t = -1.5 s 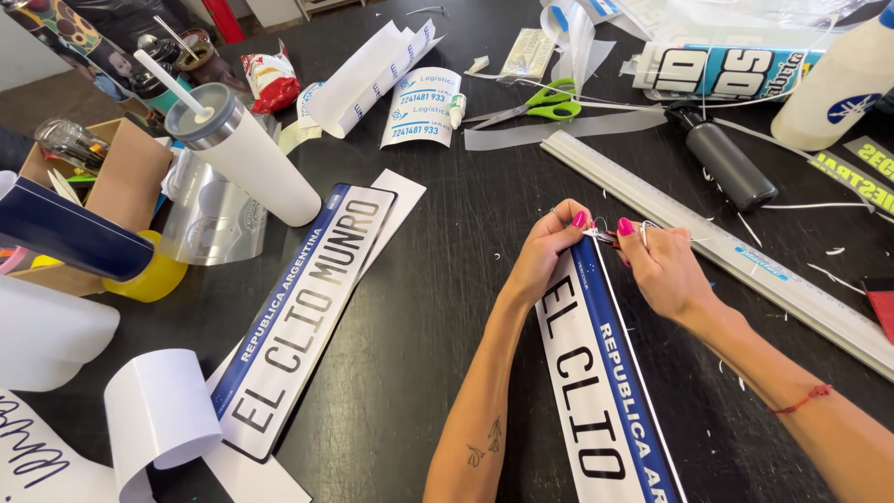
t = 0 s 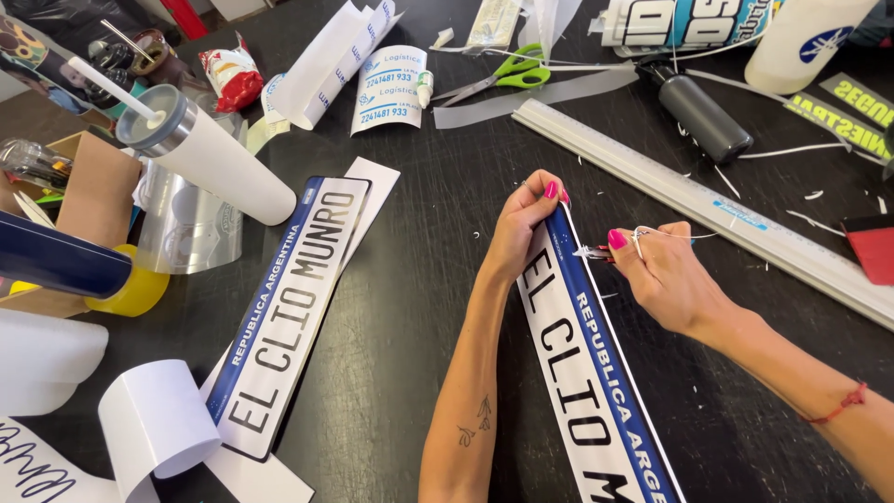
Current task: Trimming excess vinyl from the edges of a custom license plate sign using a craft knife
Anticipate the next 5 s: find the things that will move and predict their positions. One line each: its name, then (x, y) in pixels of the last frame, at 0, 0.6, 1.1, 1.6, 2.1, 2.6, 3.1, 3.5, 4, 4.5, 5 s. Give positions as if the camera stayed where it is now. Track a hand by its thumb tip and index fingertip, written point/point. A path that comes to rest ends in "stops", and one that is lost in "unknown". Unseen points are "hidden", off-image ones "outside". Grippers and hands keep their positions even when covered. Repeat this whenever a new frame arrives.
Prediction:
blue and white license plate sign: (603, 426) (602, 426) (599, 429) (601, 428) (594, 317) (609, 376) (601, 366) (597, 351) (608, 351) (651, 337) (565, 315)
red craft knife: (609, 253) (620, 287) (632, 325) (654, 388) (779, 282) (659, 257) (620, 253) (628, 249) (648, 233) (580, 263) (696, 318)
left hand: (558, 184)/(563, 194) (560, 187)/(561, 200) (560, 189)/(557, 203) (559, 189)/(556, 202) (434, 189)/(444, 194) (417, 315)/(422, 294) (517, 336)/(496, 287) (451, 313)/(413, 286) (438, 285)/(437, 272) (458, 268)/(453, 253) (509, 151)/(522, 136)
right hand: (615, 240)/(632, 278) (628, 267)/(653, 311) (643, 310)/(672, 345) (669, 371)/(684, 413) (784, 298)/(752, 302) (661, 270)/(654, 250) (624, 269)/(612, 256) (627, 265)/(619, 247) (649, 261)/(641, 247) (603, 289)/(586, 274) (712, 309)/(682, 320)

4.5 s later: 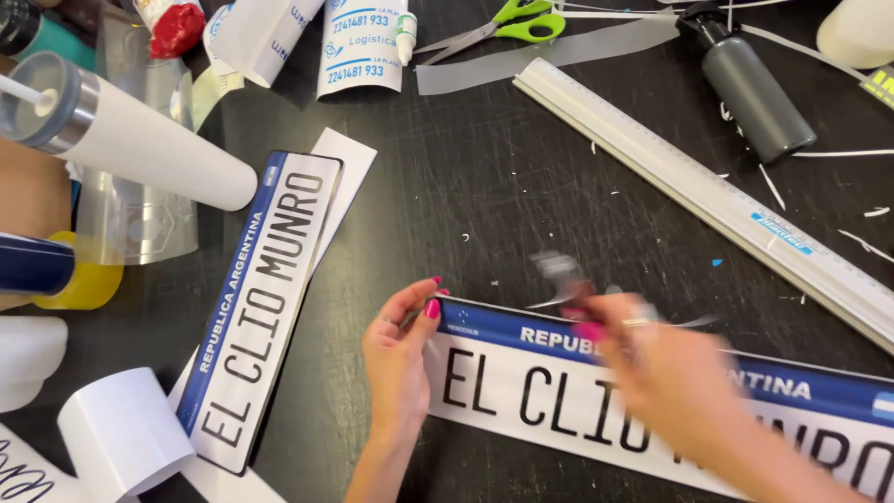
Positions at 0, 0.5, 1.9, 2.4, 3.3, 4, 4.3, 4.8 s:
blue and white license plate sign: (659, 411) (562, 375) (551, 404) (553, 404) (552, 408) stops
red craft knife: (584, 305) (715, 390) (580, 283) (585, 290) (589, 293) (588, 307) (591, 319) (646, 389)
left hand: (439, 304)/(435, 283) (505, 163)/(523, 147) (514, 154)/(540, 137) (509, 156)/(531, 137) (511, 159)/(534, 140) (511, 159)/(534, 140) (511, 161)/(534, 142) (517, 171)/(540, 147)
right hand: (608, 343)/(589, 316) (736, 384)/(697, 388) (587, 281)/(606, 315) (595, 285)/(613, 319) (597, 294)/(621, 326) (599, 304)/(623, 337) (602, 320)/(626, 352) (658, 383)/(670, 414)

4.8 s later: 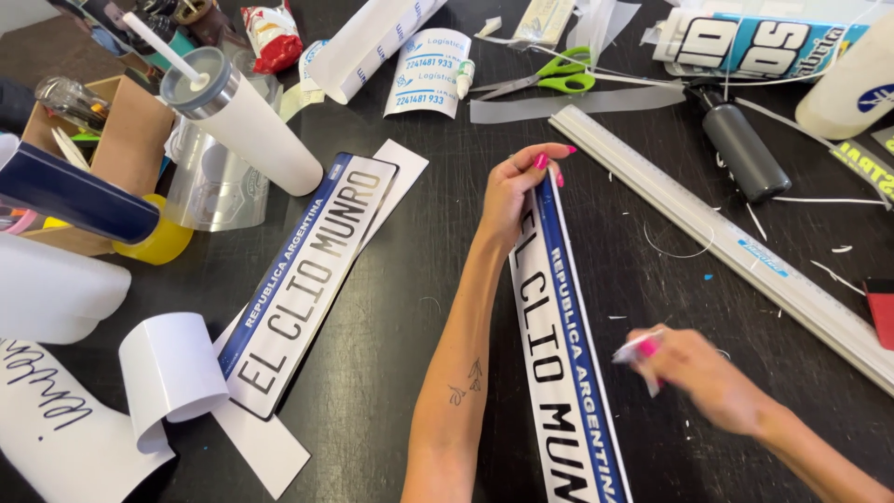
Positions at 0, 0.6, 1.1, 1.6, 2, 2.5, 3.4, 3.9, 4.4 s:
red craft knife: (640, 349) (678, 310) (676, 310) (682, 292) (688, 256) (666, 279) (610, 295) (607, 291) (606, 300)
left hand: (549, 168)/(570, 150) (551, 196)/(563, 188) (549, 200)/(561, 192) (547, 199)/(560, 192) (542, 198)/(557, 189) (564, 166)/(572, 150) (557, 164)/(567, 148) stops
right hand: (649, 340)/(659, 374) (679, 316)/(652, 294) (684, 311)/(648, 294) (689, 305)/(669, 292) (708, 305)/(699, 256) (672, 283)/(647, 303) (615, 282)/(626, 317) (614, 282)/(622, 316) (614, 290)/(624, 325)

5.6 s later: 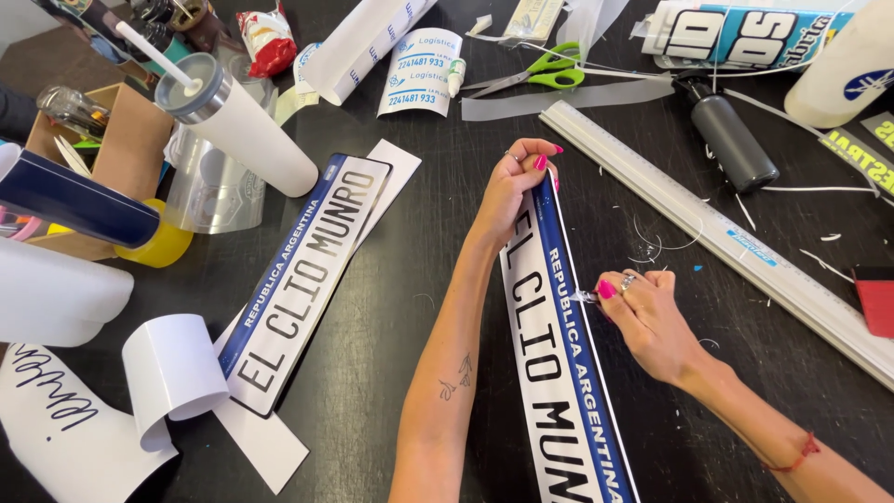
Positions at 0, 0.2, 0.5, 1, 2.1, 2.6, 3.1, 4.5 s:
blue and white license plate sign: (557, 367) (557, 367) (559, 368) (565, 367) (562, 381) (557, 380) (550, 298) (470, 265)
red craft knife: (596, 298) (597, 300) (599, 304) (616, 326) (692, 281) (653, 357) (648, 282) (664, 288)
left hand: (546, 164)/(555, 149) (547, 165)/(556, 149) (549, 164)/(558, 149) (552, 163)/(561, 155) (534, 177)/(553, 166) (523, 179)/(543, 164) (512, 289)/(494, 252) (437, 269)/(413, 244)
right hand: (603, 287)/(612, 321) (606, 290)/(613, 324) (607, 296)/(614, 329) (600, 353)/(621, 348) (644, 266)/(628, 285) (604, 365)/(611, 386) (606, 289)/(597, 292) (659, 306)/(655, 272)

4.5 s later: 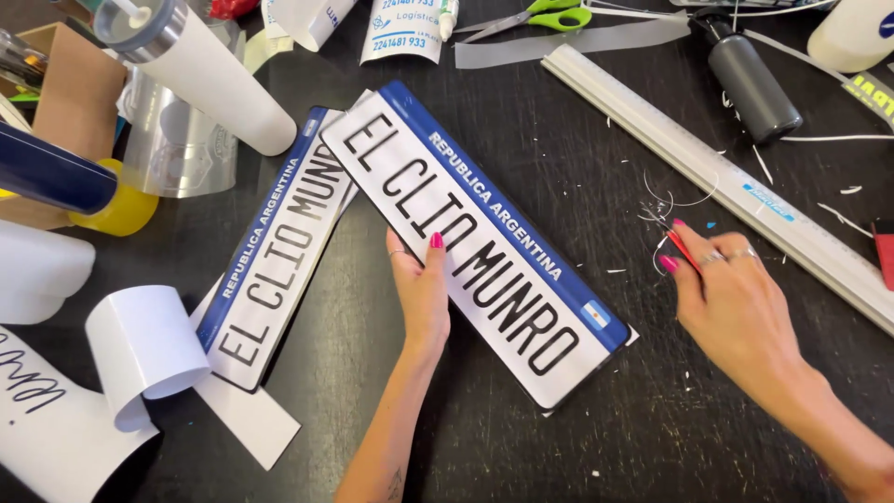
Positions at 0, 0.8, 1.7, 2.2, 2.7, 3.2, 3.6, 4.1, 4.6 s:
blue and white license plate sign: (468, 231) (497, 231) (498, 233) (498, 233) (498, 233) (487, 243) stops
red craft knife: (683, 250) (701, 345) (717, 317) (692, 293) (725, 338) (698, 331) (694, 325) (701, 316) (691, 321)
left hand: (438, 233)/(409, 205) (601, 355)/(637, 310) (667, 302)/(710, 252) (604, 265)/(594, 201) (625, 212)/(616, 132) (616, 335)/(641, 286) (613, 335)/(638, 286) stops
right hand: (678, 268)/(673, 233) (719, 380)/(699, 318) (736, 340)/(712, 303) (716, 317)/(705, 296) (725, 374)/(720, 316) (727, 342)/(738, 381) (727, 331)/(720, 355) (717, 335)/(700, 299) (726, 331)/(719, 355)

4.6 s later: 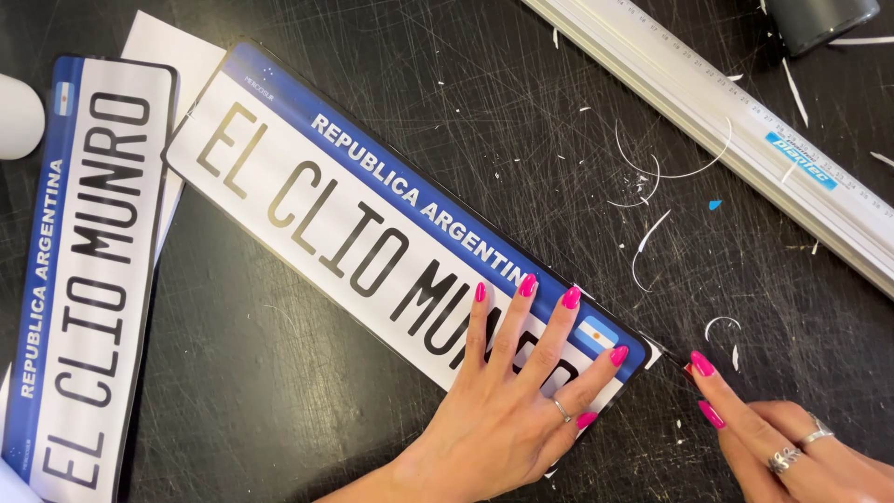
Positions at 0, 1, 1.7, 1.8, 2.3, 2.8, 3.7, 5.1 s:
blue and white license plate sign: (398, 261) (397, 260) (396, 260) (396, 260) (396, 259) (394, 261) (404, 404) (399, 482)
red craft knife: (696, 376) (686, 368) (688, 373) (690, 374) (693, 381) (688, 392) (797, 450) (717, 404)
left hand: (584, 409)/(624, 356) (585, 410)/(623, 351) (585, 411)/(620, 349) (583, 411)/(620, 349) (585, 409)/(620, 351) (587, 410)/(619, 352) (602, 485)/(622, 371) (601, 493)/(575, 434)
right hand: (751, 405)/(737, 431) (738, 397)/(737, 428) (753, 398)/(741, 432) (751, 403)/(746, 445) (736, 430)/(733, 440) (696, 437)/(728, 458) (795, 454)/(753, 413) (658, 426)/(664, 442)

